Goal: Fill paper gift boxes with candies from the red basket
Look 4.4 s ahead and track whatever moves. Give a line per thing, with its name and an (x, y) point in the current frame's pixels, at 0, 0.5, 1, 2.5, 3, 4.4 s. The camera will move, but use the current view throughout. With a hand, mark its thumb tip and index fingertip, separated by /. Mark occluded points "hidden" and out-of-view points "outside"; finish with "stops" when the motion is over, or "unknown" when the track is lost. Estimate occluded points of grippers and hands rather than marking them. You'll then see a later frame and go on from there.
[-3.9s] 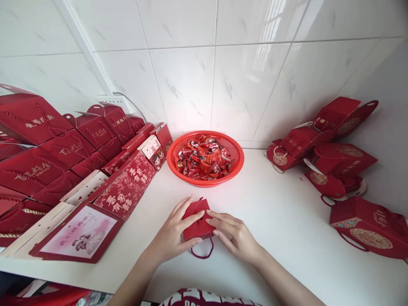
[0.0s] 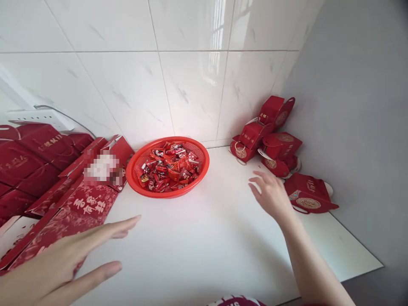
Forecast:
tiny gold piece: (259, 167) (259, 167) hidden (190, 197) (190, 194) (189, 192)
right hand: (252, 184)/(250, 181) (324, 193)/(325, 197) (263, 168)/(260, 166) (179, 200)/(174, 194) (180, 197)/(170, 193) (184, 195)/(172, 191)

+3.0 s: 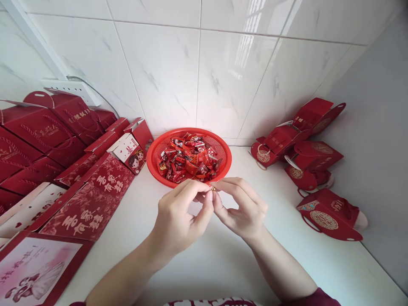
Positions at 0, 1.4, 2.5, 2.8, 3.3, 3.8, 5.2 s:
left hand: (207, 197)/(212, 197) (205, 188)/(209, 188) (208, 189)/(212, 189) (209, 189)/(213, 189) (208, 190)/(209, 190) (210, 188)/(214, 185) (215, 194)/(217, 192)
right hand: (215, 193)/(209, 187) (218, 191)/(208, 185) (218, 188)/(210, 185) (218, 190)/(214, 187) (218, 191)/(210, 185) (218, 185)/(212, 180) unknown

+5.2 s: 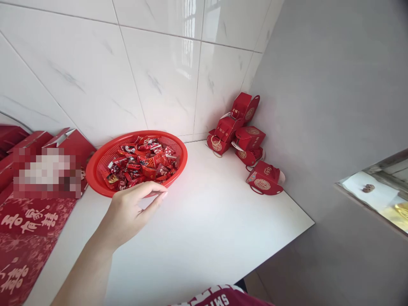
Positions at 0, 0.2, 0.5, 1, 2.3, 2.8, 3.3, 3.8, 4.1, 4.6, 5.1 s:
red gift box with gold emblem and white interior: (265, 179) (265, 179) (265, 179) (265, 179) (229, 183) (156, 228) (161, 224) (168, 222) (167, 222) (168, 220) (176, 221)
left hand: (163, 196)/(165, 194) (161, 195)/(164, 194) (158, 195)/(162, 194) (160, 196)/(163, 196) (120, 200)/(124, 198) (147, 211)/(153, 215) (145, 211)/(135, 225) (153, 218)/(146, 224) (153, 219)/(147, 226) (154, 227)/(146, 233) (160, 235)/(163, 235)

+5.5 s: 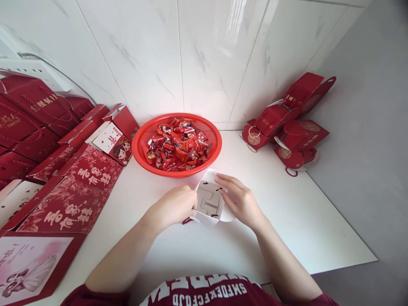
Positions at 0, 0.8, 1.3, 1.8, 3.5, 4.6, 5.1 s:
red gift box with gold emblem and white interior: (210, 200) (212, 199) (198, 206) (194, 199) (191, 202) (188, 210) (189, 210)
left hand: (193, 211)/(187, 223) (218, 218)/(204, 208) (200, 230)/(177, 180) (196, 218)/(176, 176) (190, 227)/(175, 179) (177, 229)/(175, 183) (178, 165)/(181, 166)
right hand: (223, 191)/(215, 180) (222, 177)/(212, 185) (212, 176)/(192, 188) (207, 173)/(200, 181) (178, 172)/(174, 166) (184, 155)/(180, 155) (187, 161)/(187, 162)

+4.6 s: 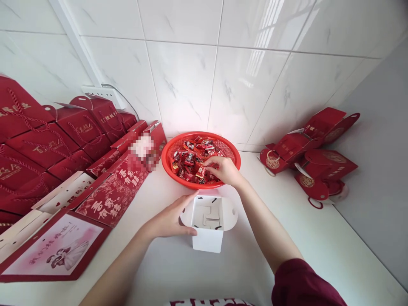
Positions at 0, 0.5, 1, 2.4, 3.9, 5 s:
red candy with white and gold print: (201, 172) (208, 172) (210, 176) (211, 178) (208, 218) (205, 225)
left hand: (197, 235)/(198, 191) (209, 174)/(209, 176) (211, 180)/(208, 187) (207, 175)/(207, 181) (193, 174)/(191, 175) (181, 179)/(177, 165)
right hand: (208, 167)/(204, 167) (217, 172)/(216, 172) (215, 172)/(215, 179) (215, 179)/(212, 173) (214, 220)/(210, 221) (222, 184)/(217, 182)

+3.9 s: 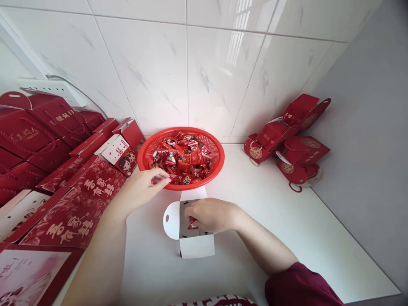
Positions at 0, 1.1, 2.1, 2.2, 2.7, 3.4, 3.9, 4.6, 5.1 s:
red candy with black and white print: hidden hidden hidden hidden hidden hidden (171, 170) (193, 179) (193, 173)
left hand: (171, 179)/(170, 179) (159, 186)/(154, 170) (164, 183)/(160, 167) (163, 183)/(160, 167) (164, 182)/(164, 169) (163, 183)/(160, 165) (162, 183)/(160, 165) (192, 180)/(189, 180) (184, 174)/(182, 178)
right hand: (198, 225)/(195, 226) (205, 185)/(199, 183) (209, 185)/(204, 185) (209, 185)/(205, 185) (210, 185)/(202, 184) (196, 173)/(193, 178) (178, 174)/(169, 169) (188, 188)/(194, 188) (193, 180)/(192, 175)

